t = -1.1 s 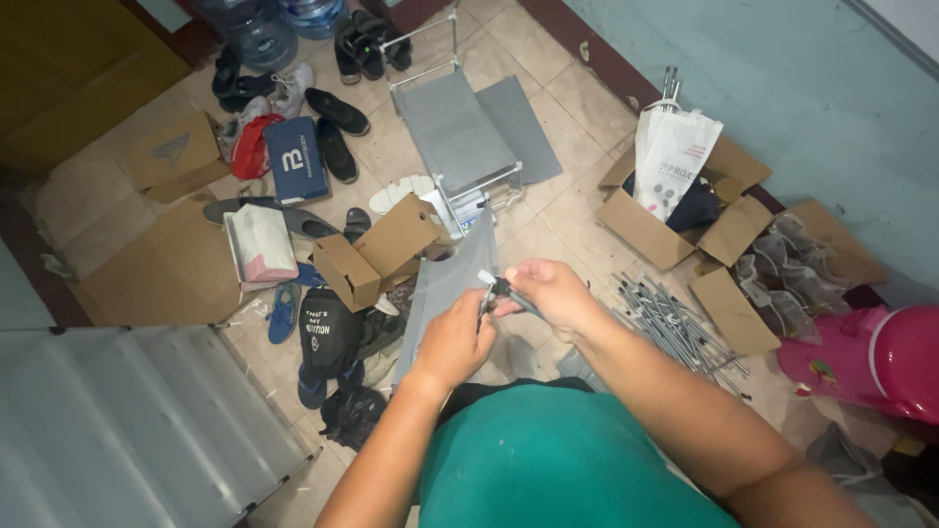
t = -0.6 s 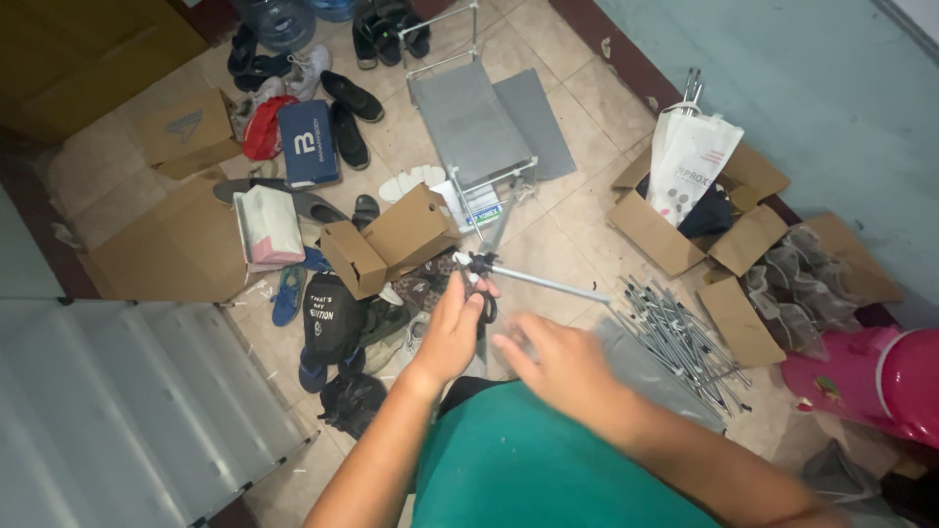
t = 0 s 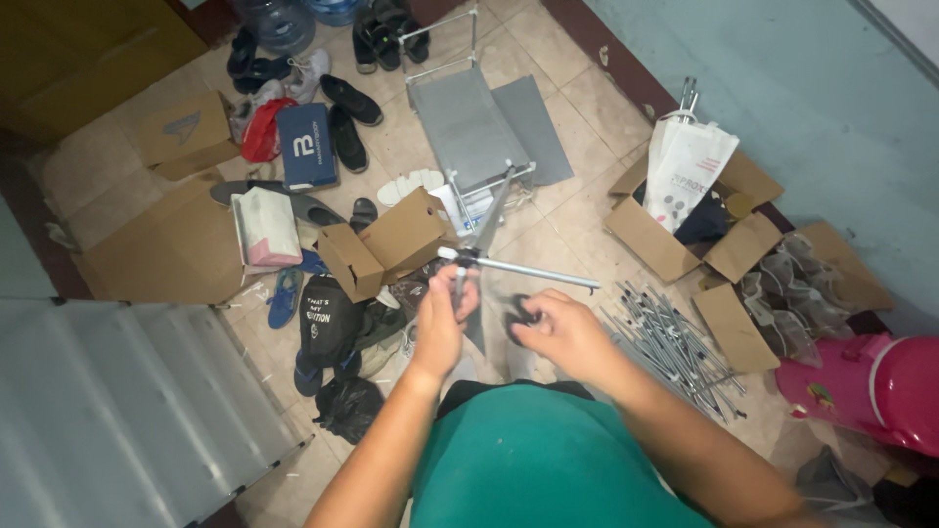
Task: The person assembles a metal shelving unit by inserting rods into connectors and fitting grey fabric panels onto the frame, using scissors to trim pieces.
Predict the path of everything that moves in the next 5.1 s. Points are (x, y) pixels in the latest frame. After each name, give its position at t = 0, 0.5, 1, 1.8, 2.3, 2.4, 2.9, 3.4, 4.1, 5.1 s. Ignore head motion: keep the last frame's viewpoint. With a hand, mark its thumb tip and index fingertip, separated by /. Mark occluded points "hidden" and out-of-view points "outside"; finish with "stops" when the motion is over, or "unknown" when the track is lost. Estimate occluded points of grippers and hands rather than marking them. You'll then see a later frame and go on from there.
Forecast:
grey fabric shelf panel with rods and connectors: (484, 246) (481, 220) (460, 217) (454, 223) (451, 256) (437, 259) (401, 263) (459, 253) (459, 253) (469, 294)
black-handled scissors: (519, 312) (561, 357) (553, 335) (552, 332) (551, 333) (547, 332) (543, 330) (543, 330) (548, 336) (509, 272)
left hand: (449, 280)/(477, 277) (472, 300)/(479, 284) (481, 302)/(475, 286) (484, 301)/(477, 287) (489, 314)/(484, 296) (486, 314)/(481, 296) (487, 316)/(475, 299) (487, 311)/(481, 289) (489, 314)/(486, 295) (469, 292)/(463, 270)
right hand: (515, 336)/(519, 319) (558, 378)/(586, 373) (554, 353)/(585, 356) (551, 356)/(567, 354) (552, 371)/(573, 348) (549, 369)/(574, 354) (543, 357)/(585, 355) (558, 351)/(566, 366) (550, 372)/(562, 357) (493, 292)/(493, 271)

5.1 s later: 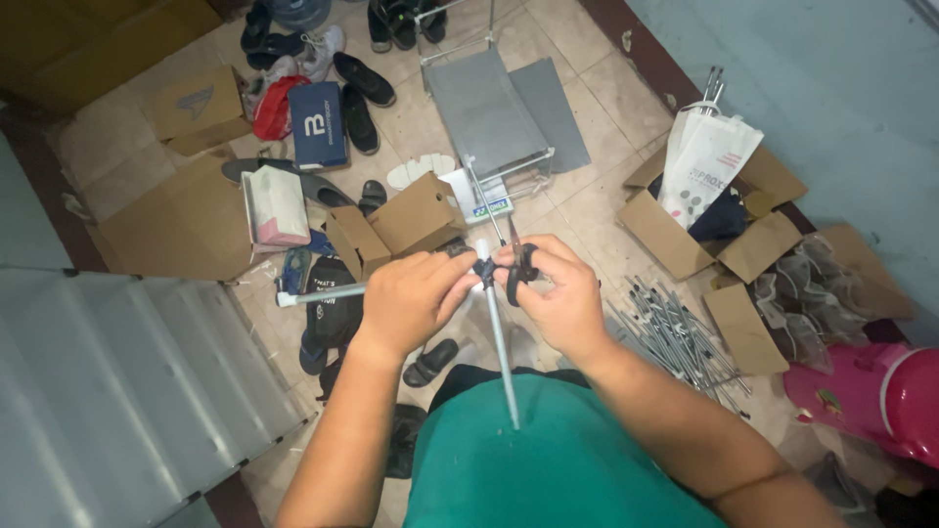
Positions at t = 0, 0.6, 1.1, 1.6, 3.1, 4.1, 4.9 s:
grey fabric shelf panel with rods and connectors: (477, 282) (459, 234) (476, 272) (472, 260) (462, 212) (444, 231) (460, 245)
black-handled scissors: (518, 261) (527, 237) (503, 249) (515, 238) (534, 300) (549, 330) (533, 315)
left hand: (476, 280)/(471, 257) (477, 274)/(470, 255) (464, 276)/(463, 263) (476, 279)/(470, 266) (495, 267)/(479, 288) (446, 276)/(476, 311) (483, 292)/(483, 311)
right hand: (501, 280)/(502, 259) (508, 261)/(503, 256) (494, 273)/(490, 255) (500, 261)/(496, 260) (521, 296)/(541, 276) (533, 325)/(550, 303) (549, 335)/(552, 306)

